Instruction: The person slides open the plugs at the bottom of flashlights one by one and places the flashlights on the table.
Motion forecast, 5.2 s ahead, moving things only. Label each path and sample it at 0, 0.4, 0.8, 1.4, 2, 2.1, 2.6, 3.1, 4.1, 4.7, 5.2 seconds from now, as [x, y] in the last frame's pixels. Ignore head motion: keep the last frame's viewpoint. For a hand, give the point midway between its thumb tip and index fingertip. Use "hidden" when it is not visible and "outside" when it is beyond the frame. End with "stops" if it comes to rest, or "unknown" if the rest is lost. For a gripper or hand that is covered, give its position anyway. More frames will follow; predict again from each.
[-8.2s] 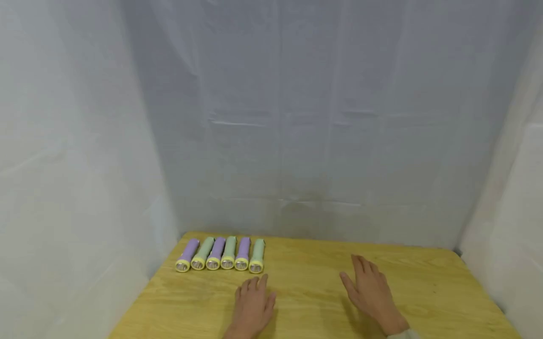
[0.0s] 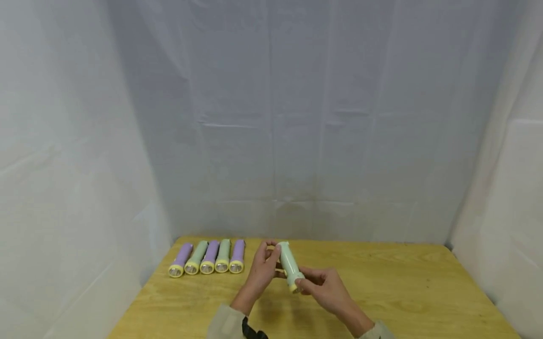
green flashlight with yellow rim: [290, 266] [289, 267] [292, 269] [294, 270] [295, 271] [295, 271] [296, 270] [296, 271] [301, 271] [309, 274] [318, 282]
left hand: [273, 243] [272, 244] [275, 247] [279, 248] [280, 249] [279, 248] [281, 248] [281, 248] [286, 247] [296, 256] [306, 263]
right hand: [288, 269] [286, 270] [287, 274] [290, 275] [291, 276] [290, 276] [291, 275] [291, 275] [295, 275] [301, 277] [311, 285]

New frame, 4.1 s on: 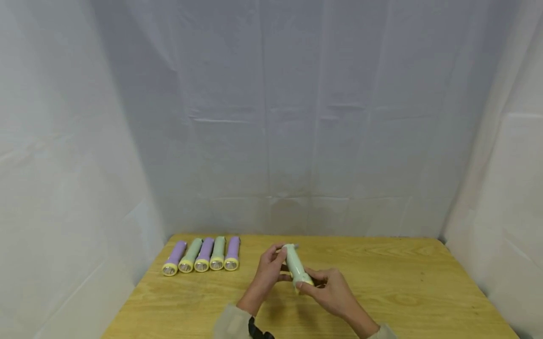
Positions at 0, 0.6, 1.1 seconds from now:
green flashlight with yellow rim: [296, 267] [304, 270] [314, 278]
left hand: [281, 244] [291, 253] [301, 260]
right hand: [290, 272] [296, 274] [306, 281]

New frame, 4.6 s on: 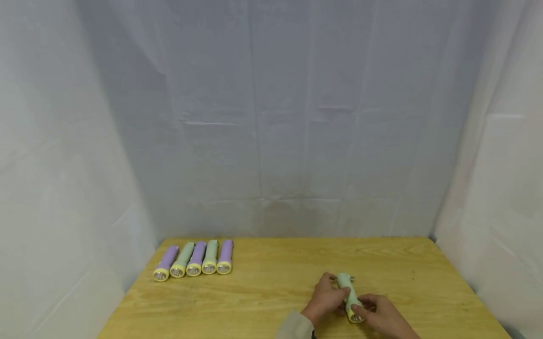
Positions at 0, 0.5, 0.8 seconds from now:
left hand: [336, 280] [333, 279] [321, 269]
right hand: [343, 297] [350, 287] [350, 278]

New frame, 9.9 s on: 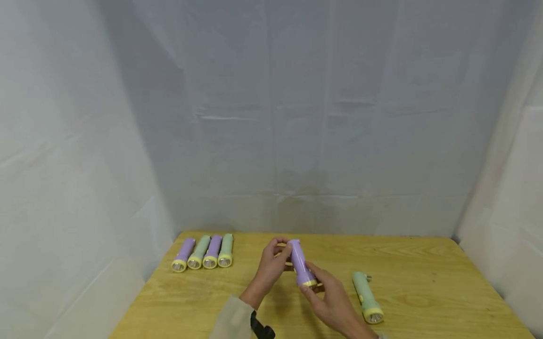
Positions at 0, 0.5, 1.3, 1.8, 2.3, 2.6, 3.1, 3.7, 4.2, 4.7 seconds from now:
purple flashlight with yellow rim: [300, 263] [301, 264] [300, 264] [301, 263] [302, 263] [302, 263] [301, 263] [301, 264] [301, 265] [308, 271]
left hand: [283, 240] [284, 241] [285, 241] [286, 239] [287, 239] [288, 239] [287, 240] [287, 239] [288, 240] [294, 247]

